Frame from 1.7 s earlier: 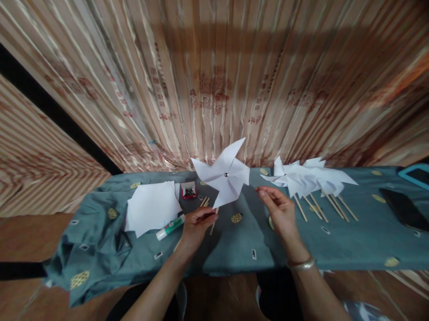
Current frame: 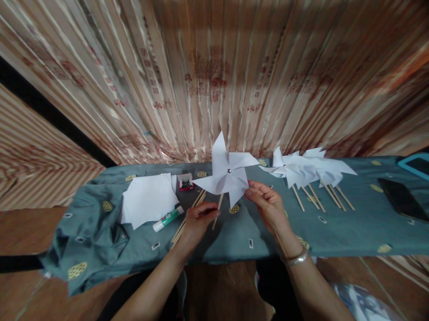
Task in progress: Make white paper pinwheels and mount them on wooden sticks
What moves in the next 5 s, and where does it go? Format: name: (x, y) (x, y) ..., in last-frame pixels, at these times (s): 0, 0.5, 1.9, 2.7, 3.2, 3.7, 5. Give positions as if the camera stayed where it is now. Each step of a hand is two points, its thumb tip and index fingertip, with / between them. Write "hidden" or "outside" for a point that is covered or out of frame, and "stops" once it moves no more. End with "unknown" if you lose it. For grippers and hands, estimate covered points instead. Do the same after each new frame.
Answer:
white paper pinwheel on a wooden stick: (229, 171) (228, 171) (226, 170) (229, 172) (232, 174) (232, 173) (242, 183)
left hand: (220, 211)/(219, 208) (221, 211)/(220, 208) (217, 210)/(216, 207) (218, 211)/(218, 207) (220, 212)/(219, 209) (220, 212)/(220, 209) (224, 218)/(224, 216)
right hand: (246, 191)/(246, 184) (233, 198)/(233, 191) (227, 211)/(226, 205) (234, 204)/(234, 200) (267, 184)/(272, 175) (247, 193)/(248, 186) (267, 186)/(269, 176)

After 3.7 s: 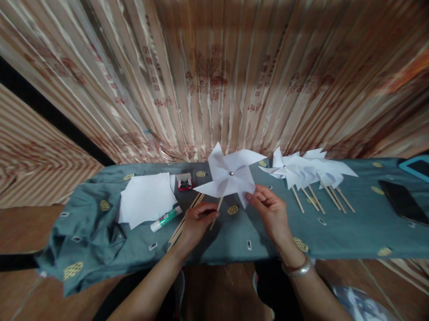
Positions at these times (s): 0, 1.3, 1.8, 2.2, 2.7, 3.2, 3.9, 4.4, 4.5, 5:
white paper pinwheel on a wooden stick: (231, 174) (241, 184) (238, 180) (236, 178) (233, 176) stops
right hand: (246, 194)/(246, 187) (266, 187)/(269, 177) (259, 193)/(260, 184) (237, 203)/(237, 197) (236, 202)/(236, 204) (243, 197)/(245, 185) (243, 196)/(244, 188) (243, 197)/(242, 190) (242, 197)/(242, 191) (228, 206)/(227, 203)

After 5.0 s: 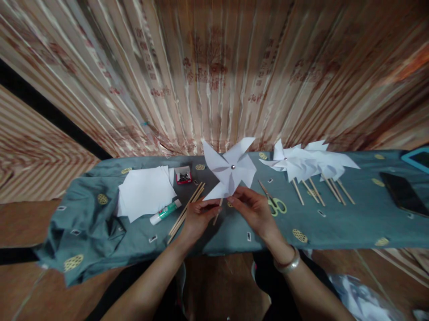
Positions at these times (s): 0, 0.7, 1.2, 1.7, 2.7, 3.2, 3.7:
white paper pinwheel on a wooden stick: (233, 167) (236, 169) (234, 167) (235, 163) (296, 148) (276, 158) (271, 163)
left hand: (222, 208)/(222, 203) (221, 209)/(222, 205) (222, 208)/(220, 205) (228, 206)/(227, 201) (229, 210)/(230, 207) (224, 211)/(227, 208) (226, 223)/(229, 220)
right hand: (227, 199)/(227, 195) (258, 182)/(261, 175) (236, 193)/(237, 194) (229, 199)/(229, 199) (298, 177)/(297, 179) (286, 177)/(285, 180) (283, 175)/(285, 179)

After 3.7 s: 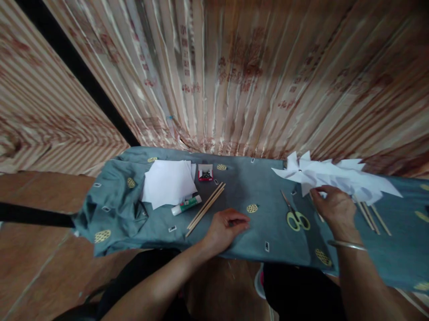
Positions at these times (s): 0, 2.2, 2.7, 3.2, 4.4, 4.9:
square white paper sheet: (170, 182) (167, 181) (166, 180) (174, 172) (266, 224) (268, 230)
right hand: (312, 188)/(312, 192) (164, 197)/(167, 200) (161, 196)/(169, 200) (177, 168)/(184, 172) (290, 234)/(280, 224) (300, 238)/(286, 228)

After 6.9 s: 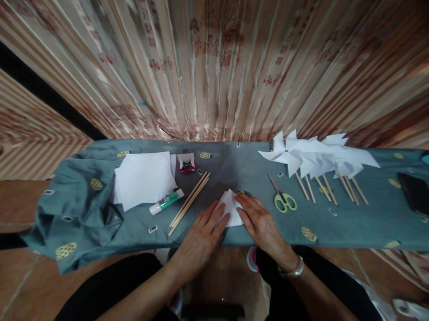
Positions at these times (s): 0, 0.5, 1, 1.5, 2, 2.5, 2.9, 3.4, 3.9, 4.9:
square white paper sheet: (230, 210) (230, 207) (225, 201) (220, 198) (220, 198) (220, 198) (219, 198) (219, 197) (225, 198) (225, 201)
left hand: (218, 231)/(229, 216) (216, 224)/(221, 222) (211, 223)/(217, 200) (222, 235)/(228, 213) (227, 242)/(228, 213) (227, 243)/(228, 213) stops
right hand: (240, 210)/(232, 197) (252, 223)/(243, 226) (237, 198)/(229, 197) (227, 189)/(222, 187) (227, 189)/(222, 186) (227, 188)/(222, 186) (227, 188)/(222, 186) (225, 191)/(224, 183) (243, 197)/(246, 181) (252, 200)/(252, 184)

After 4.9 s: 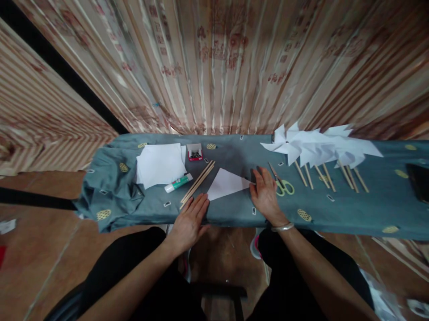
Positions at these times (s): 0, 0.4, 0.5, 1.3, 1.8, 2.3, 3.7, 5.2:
square white paper sheet: (227, 185) (226, 185) (226, 185) (227, 185) (239, 189) (233, 177) (239, 187) (236, 191)
left hand: (209, 223)/(212, 201) (204, 225)/(205, 205) (205, 219)/(206, 199) (214, 204)/(218, 186) (228, 208)/(229, 193) (230, 187)/(224, 180) (229, 200)/(233, 200) (228, 202)/(230, 194)
right hand: (252, 184)/(252, 171) (259, 183)/(254, 169) (251, 182)/(248, 170) (238, 187)/(234, 178) (256, 193)/(249, 193) (256, 193)/(253, 183) (246, 199)/(243, 201) (244, 184)/(243, 185)

